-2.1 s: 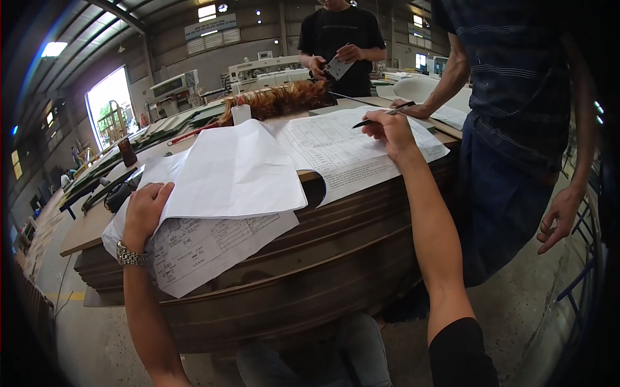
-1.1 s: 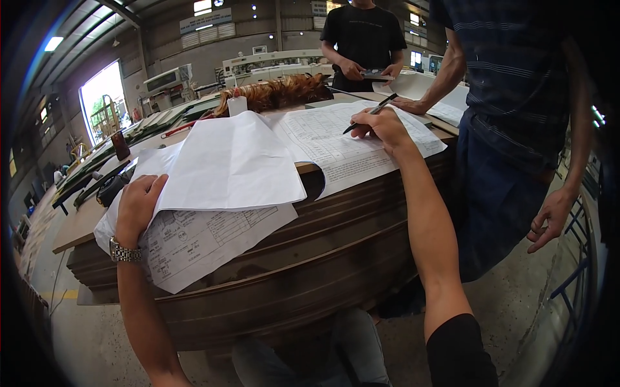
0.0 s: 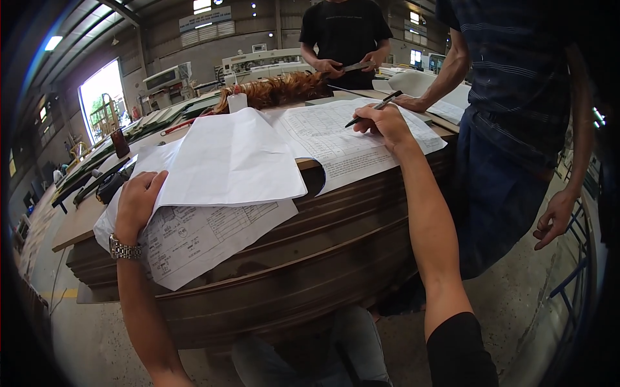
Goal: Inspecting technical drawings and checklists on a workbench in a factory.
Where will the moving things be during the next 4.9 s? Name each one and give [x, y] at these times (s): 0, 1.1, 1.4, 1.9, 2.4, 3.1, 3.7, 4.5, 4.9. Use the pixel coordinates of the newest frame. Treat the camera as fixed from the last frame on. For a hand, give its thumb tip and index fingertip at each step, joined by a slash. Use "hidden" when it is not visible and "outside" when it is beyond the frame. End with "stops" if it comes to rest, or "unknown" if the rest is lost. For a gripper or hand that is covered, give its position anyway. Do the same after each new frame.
black pen: [374, 108] [372, 110] [370, 111] [371, 113] [373, 111] [397, 161] [375, 118] stops
left hand: [162, 173]/[158, 181] [163, 174]/[156, 185] [161, 174]/[158, 181] [163, 173]/[157, 183] [162, 173]/[158, 179] [169, 171]/[159, 180] [271, 316]/[266, 297] [335, 361]/[336, 357] [326, 349]/[327, 343]
right hand: [358, 110]/[357, 118] [354, 114]/[354, 118] [352, 116]/[349, 119] [352, 116]/[346, 117] [355, 113]/[348, 116] [382, 131]/[383, 114] [358, 114]/[355, 120] [363, 110]/[368, 120] [365, 114]/[358, 114]

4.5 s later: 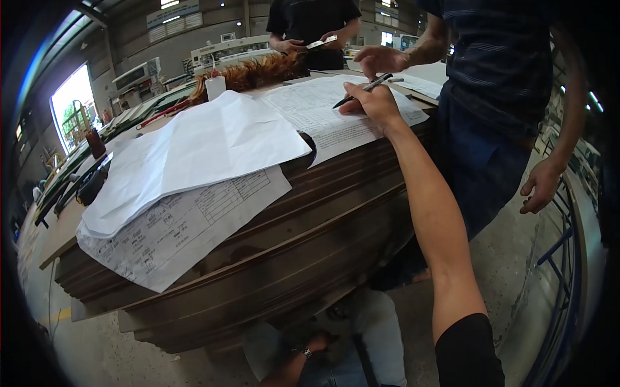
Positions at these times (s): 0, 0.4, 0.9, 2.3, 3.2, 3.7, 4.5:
black pen: [363, 90] [362, 93] [348, 92] [304, 99] stops
left hand: [335, 343]/[336, 338] [325, 332]/[324, 325] [315, 326]/[310, 324] [323, 320]/[319, 320] [317, 320]/[313, 318] [320, 311]/[314, 312] [312, 317]/[308, 321]
right hand: [345, 86]/[350, 96] [348, 89]/[340, 89] [349, 87]/[343, 94] [369, 369]/[296, 312] [318, 297]/[321, 295] [328, 301]/[327, 296] [330, 301]/[335, 296]

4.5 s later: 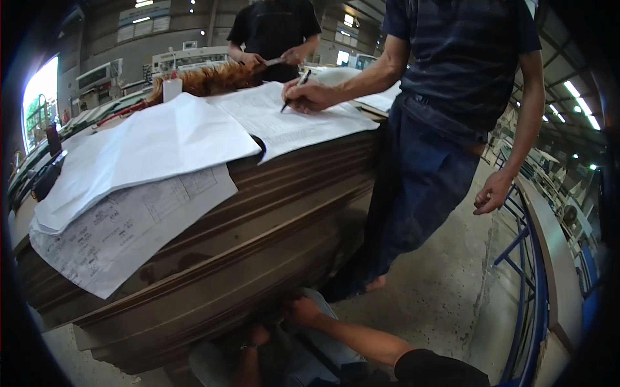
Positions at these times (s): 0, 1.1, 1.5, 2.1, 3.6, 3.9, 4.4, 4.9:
left hand: [268, 332]/[264, 336] [270, 321]/[263, 319] [271, 320]/[264, 317] [270, 321]/[265, 319] [281, 314]/[277, 310] [285, 313]/[280, 310] [282, 328]/[277, 324] [251, 330]/[242, 322]
right hand: [284, 313]/[288, 308] [386, 140]/[392, 114] unknown

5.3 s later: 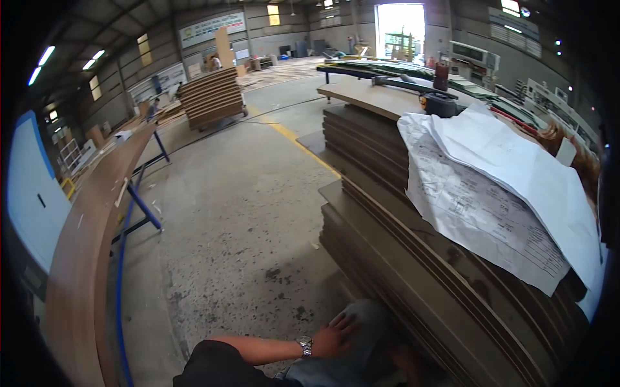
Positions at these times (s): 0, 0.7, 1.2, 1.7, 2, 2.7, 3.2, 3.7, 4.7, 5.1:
left hand: [351, 344]/[359, 324] [348, 341]/[356, 321] [348, 343]/[356, 319] [360, 334]/[369, 309] [361, 332]/[369, 310] [367, 329]/[374, 303] [368, 328]/[374, 303] [377, 301]/[377, 287] [372, 320]/[373, 299] [347, 346]/[356, 323]
right hand: [389, 352]/[392, 350] [385, 341]/[387, 341] [387, 339]/[395, 332] [396, 336]/[399, 335] [395, 335]/[399, 334] [394, 338]/[398, 336] [394, 336]/[398, 334] [398, 326]/[402, 320] [394, 340]/[401, 336] [393, 338]/[399, 333]

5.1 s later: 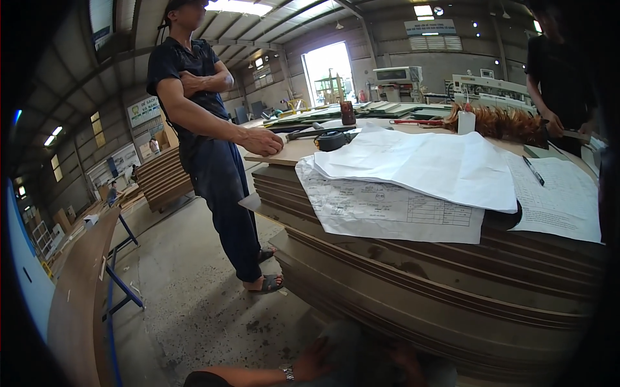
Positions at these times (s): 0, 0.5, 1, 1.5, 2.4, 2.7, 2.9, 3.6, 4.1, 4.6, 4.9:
left hand: [334, 366]/[334, 344] [333, 368]/[334, 346] [333, 368]/[333, 347] [338, 355]/[344, 337] [355, 333]/[354, 318] [354, 335]/[353, 318] [354, 335]/[354, 318] [347, 337]/[350, 330] [383, 364]/[385, 362] [387, 368]/[387, 368] [390, 371]/[387, 367]
right hand: [382, 349]/[388, 344] [381, 353]/[388, 344] [384, 358]/[389, 356] [386, 354]/[390, 352] [382, 350]/[388, 342] [383, 353]/[386, 348] [383, 357]/[387, 354] [379, 354]/[382, 356] [388, 346]/[390, 346] outside/[266, 355] outside/[260, 383]

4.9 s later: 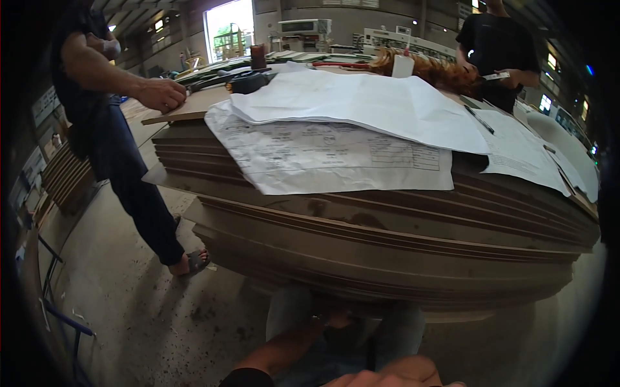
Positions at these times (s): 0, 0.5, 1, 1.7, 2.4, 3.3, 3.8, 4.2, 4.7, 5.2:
black pen: [480, 120] [480, 120] [469, 111] [492, 108] hidden [436, 116] [543, 30] hidden [561, 104] [588, 227]
stapled packet of white papers: [407, 112] [407, 112] [407, 112] [407, 112] [407, 112] [407, 135] [497, 90] [557, 41] [496, 128] [483, 172]
black and yellow tape measure: [247, 84] [247, 84] [247, 84] [231, 88] [198, 92] [219, 87] stops
left hand: [350, 322]/[345, 319] [309, 307]/[321, 291] [234, 78]/[222, 68] [238, 102]/[225, 89] [200, 87]/[206, 99] [304, 110]/[295, 101] [387, 58]/[371, 45] unknown
right hand: [480, 373]/outside [517, 110]/[511, 99] [480, 123]/[476, 116] [501, 126]/[493, 121] [596, 234]/[588, 239] [428, 127]/[433, 134] [542, 45]/[549, 50] unknown

